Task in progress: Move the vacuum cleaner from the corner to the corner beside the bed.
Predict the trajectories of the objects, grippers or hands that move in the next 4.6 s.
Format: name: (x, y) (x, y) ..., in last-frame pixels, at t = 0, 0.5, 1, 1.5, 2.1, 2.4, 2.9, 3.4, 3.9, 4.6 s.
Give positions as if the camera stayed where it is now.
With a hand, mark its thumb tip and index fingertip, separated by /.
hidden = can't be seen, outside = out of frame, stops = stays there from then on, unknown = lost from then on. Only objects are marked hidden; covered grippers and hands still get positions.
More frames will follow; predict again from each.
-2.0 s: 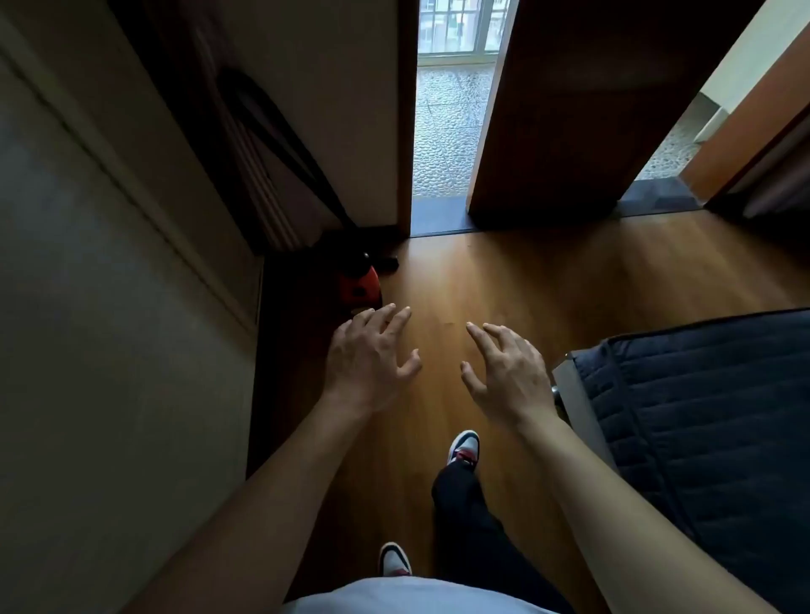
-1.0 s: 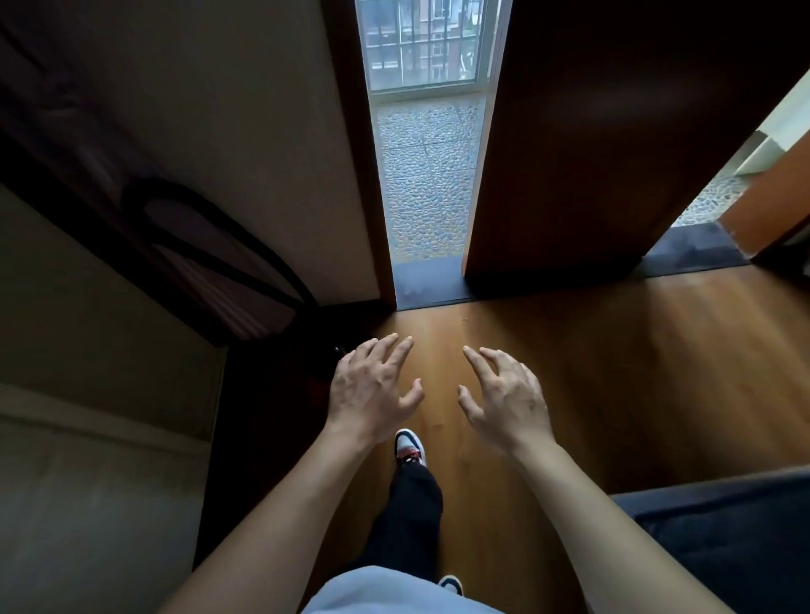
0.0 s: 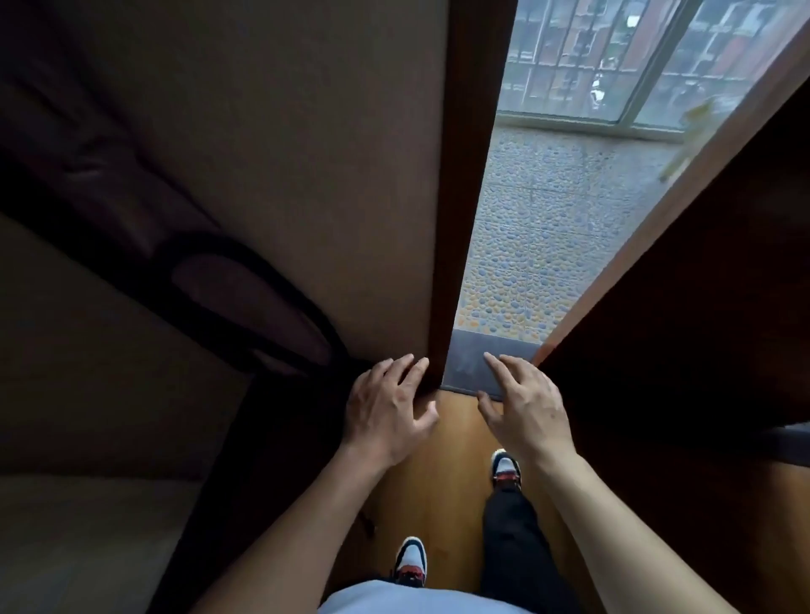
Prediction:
red canister vacuum cleaner: (345, 449) (345, 449) (345, 449) (345, 449) (345, 449) (352, 453) (350, 454) (349, 458) (334, 476) (321, 538)
black vacuum wand with hose: (247, 339) (247, 339) (247, 339) (247, 339) (247, 339) (324, 383) (325, 382) (325, 379) (297, 396) (197, 394)
black power cord: (367, 523) (367, 523) (367, 523) (367, 523) (367, 523) (367, 523) (367, 523) (367, 523) (367, 523) (403, 531)
left hand: (432, 402)/(422, 357) (412, 391)/(374, 365) (378, 470)/(339, 463) (358, 457)/(326, 451) (351, 428)/(332, 424) (346, 428)/(331, 422) (343, 427)/(334, 425) (336, 433)/(332, 433) (317, 452)/(316, 464) (257, 499)/(249, 516)
right hand: (476, 397)/(490, 357) (433, 371)/(413, 344) (408, 409)/(386, 385) (385, 405)/(366, 383) (343, 397)/(337, 375) (331, 394)/(322, 371) (331, 396)/(322, 373) (329, 390)/(325, 384) (307, 408)/(310, 402) (266, 422)/(287, 395)

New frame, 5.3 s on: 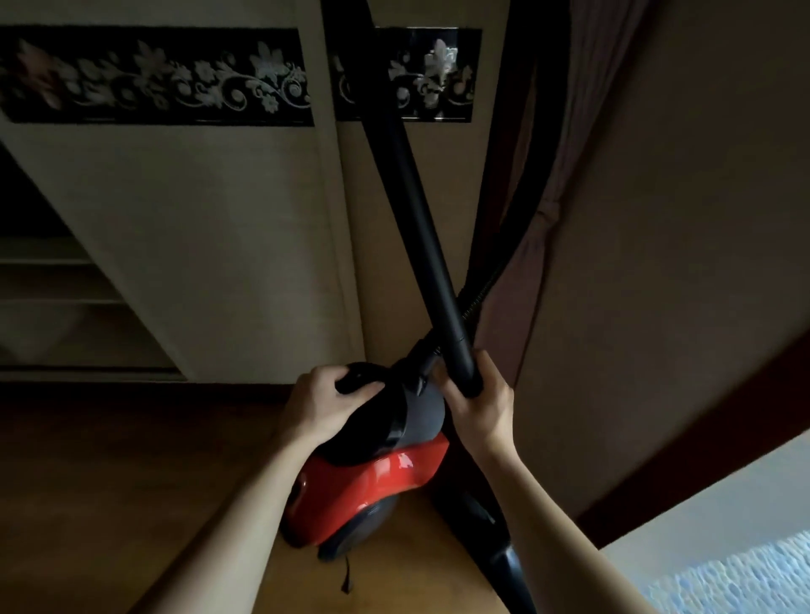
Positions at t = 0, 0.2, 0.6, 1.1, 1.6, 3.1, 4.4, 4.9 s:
red canister vacuum cleaner: (370, 458) (350, 467) (230, 524) (37, 566) outside outside outside outside
black vacuum wand with hose: (443, 310) (400, 305) (261, 337) (88, 374) outside outside outside outside
black power cord: (347, 576) (366, 583) (252, 608) outside outside outside hidden outside
left hand: (381, 383)/(363, 401) (350, 389)/(327, 411) (207, 438)/(191, 463) outside outside outside outside outside
right hand: (438, 374)/(459, 386) (410, 373)/(429, 381) (276, 411)/(295, 404) (67, 439)/(63, 428) outside outside outside outside

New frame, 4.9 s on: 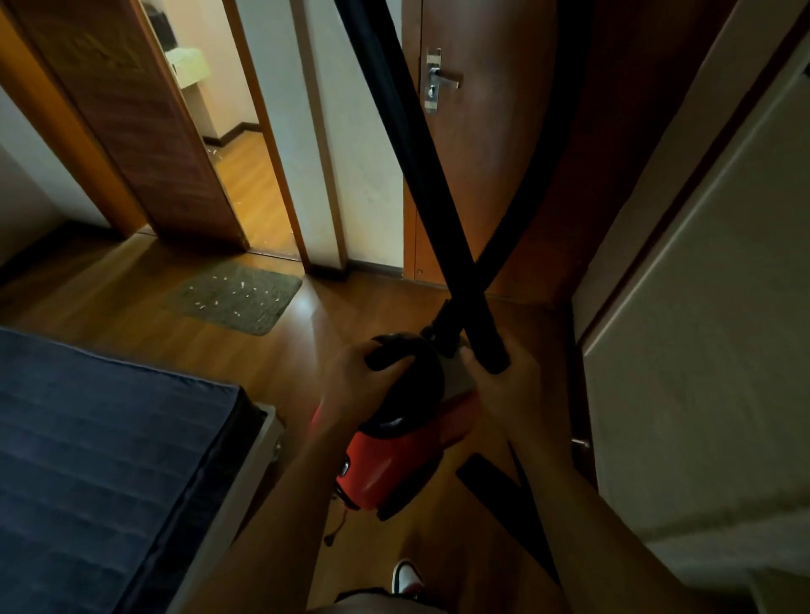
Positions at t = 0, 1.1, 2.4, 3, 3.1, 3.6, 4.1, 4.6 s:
red canister vacuum cleaner: (399, 430) (345, 210) (138, 176) (77, 140) (68, 138) (8, 144) outside outside
black vacuum wand with hose: (461, 279) (333, 116) (96, 116) (27, 81) (17, 78) outside outside outside
black power cord: (337, 527) (350, 247) hidden (91, 156) hidden hidden hidden hidden
left hand: (410, 356)/(399, 360) (324, 174)/(316, 180) (115, 155)/(112, 162) (50, 124)/(47, 130) (39, 122)/(38, 129) outside outside outside
right hand: (463, 350)/(472, 350) (352, 157)/(357, 151) (139, 145)/(143, 141) (69, 110)/(73, 103) (58, 107)/(62, 101) outside/(1, 112) outside outside

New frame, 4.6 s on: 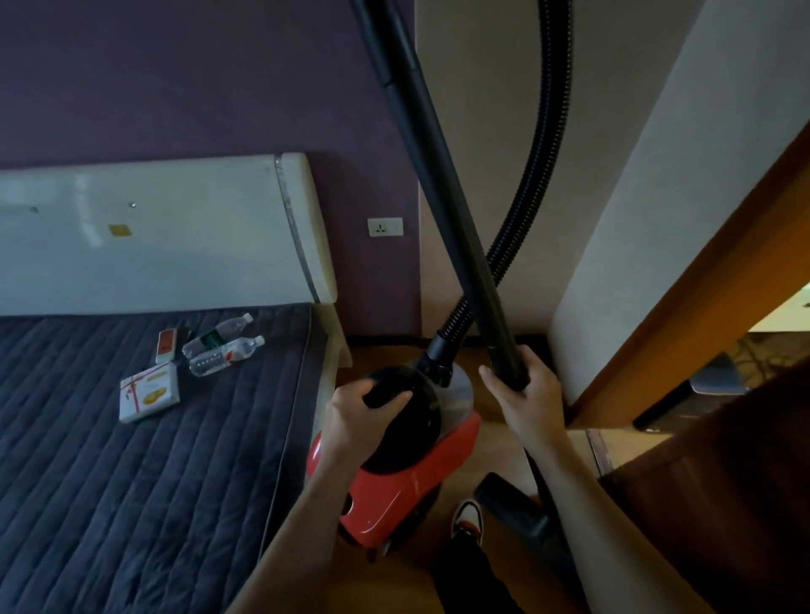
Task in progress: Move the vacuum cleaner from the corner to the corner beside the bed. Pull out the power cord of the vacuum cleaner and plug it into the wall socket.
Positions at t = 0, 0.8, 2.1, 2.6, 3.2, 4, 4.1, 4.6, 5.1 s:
red canister vacuum cleaner: (396, 458) (422, 334) (457, 377) (462, 377) (462, 375) stops
black vacuum wand with hose: (481, 294) (510, 191) (514, 320) (529, 328) (531, 324) (532, 322) (530, 322) (508, 340) (508, 340)
left hand: (405, 398)/(391, 401) (439, 265)/(430, 262) (469, 356)/(466, 353) (478, 353)/(475, 350) (482, 351)/(479, 347) (470, 351)/(464, 341) (460, 353)/(454, 342) (429, 366)/(424, 358) (426, 365)/(422, 357)
right hand: (481, 371)/(492, 377) (505, 241)/(514, 241) (501, 329)/(507, 329) (516, 333)/(525, 330) (517, 330)/(525, 327) (514, 336)/(522, 333) (515, 338)/(528, 335) (451, 351)/(453, 344) (441, 354)/(442, 344)

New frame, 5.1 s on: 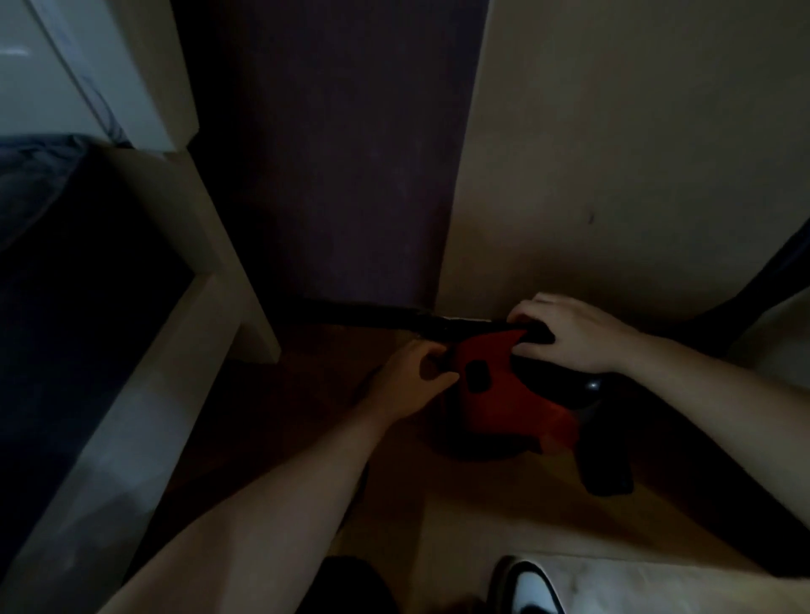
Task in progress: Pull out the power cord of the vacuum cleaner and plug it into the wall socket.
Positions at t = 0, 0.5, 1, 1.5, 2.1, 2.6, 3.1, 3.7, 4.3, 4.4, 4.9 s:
black power cord: (361, 484) (388, 370) (440, 414) (431, 364) (433, 376) (422, 401) (392, 384) (392, 378) (387, 361) (386, 361) (380, 376)
left hand: (455, 376)/(443, 352) (459, 415)/(454, 380) (446, 414)/(440, 423) (429, 390)/(430, 383) (442, 395)/(421, 358) (431, 428)/(416, 411) (450, 425)/(439, 395) (451, 389)/(445, 361) (453, 390)/(453, 364) (456, 396)/(443, 377) (453, 401)/(434, 414)
right hand: (509, 349)/(508, 323) (517, 362)/(515, 339) (512, 360)/(515, 338) (510, 361)/(513, 341) (509, 362)/(514, 340) (500, 371)/(522, 342) (502, 372)/(523, 342) (508, 377)/(530, 350) (507, 375)/(525, 348) stops

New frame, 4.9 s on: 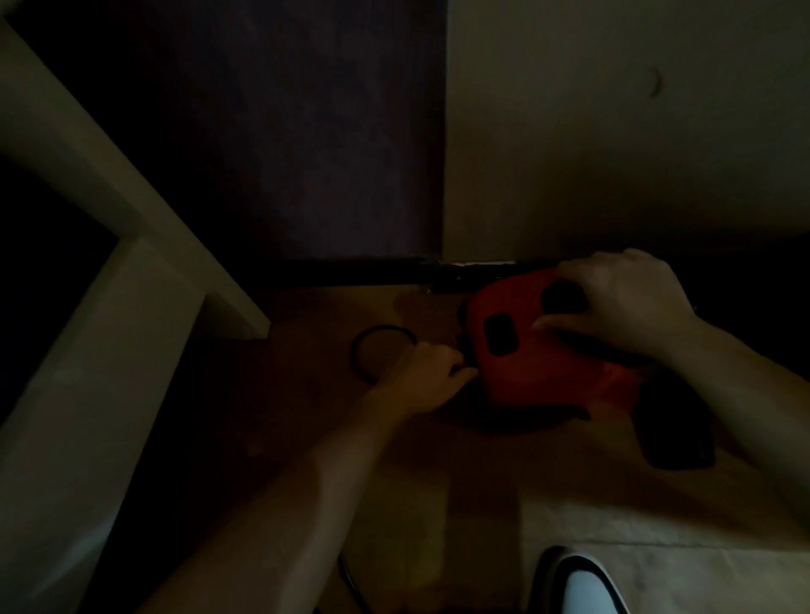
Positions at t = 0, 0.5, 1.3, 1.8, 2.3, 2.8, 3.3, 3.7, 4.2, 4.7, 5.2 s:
black power cord: (373, 344) (366, 391) (353, 391) (355, 403) (367, 387) (357, 394) (353, 397) (358, 396) (361, 392) (362, 394) (370, 384)
left hand: (470, 367)/(447, 385) (441, 399)/(447, 407) (467, 372)/(459, 391) (464, 409)/(471, 415) (476, 355)/(455, 306) (474, 374)/(450, 369) (424, 358)/(435, 371) (434, 321)/(448, 332) (455, 333)/(468, 328) (487, 377)/(473, 368) (473, 346)/(462, 339)

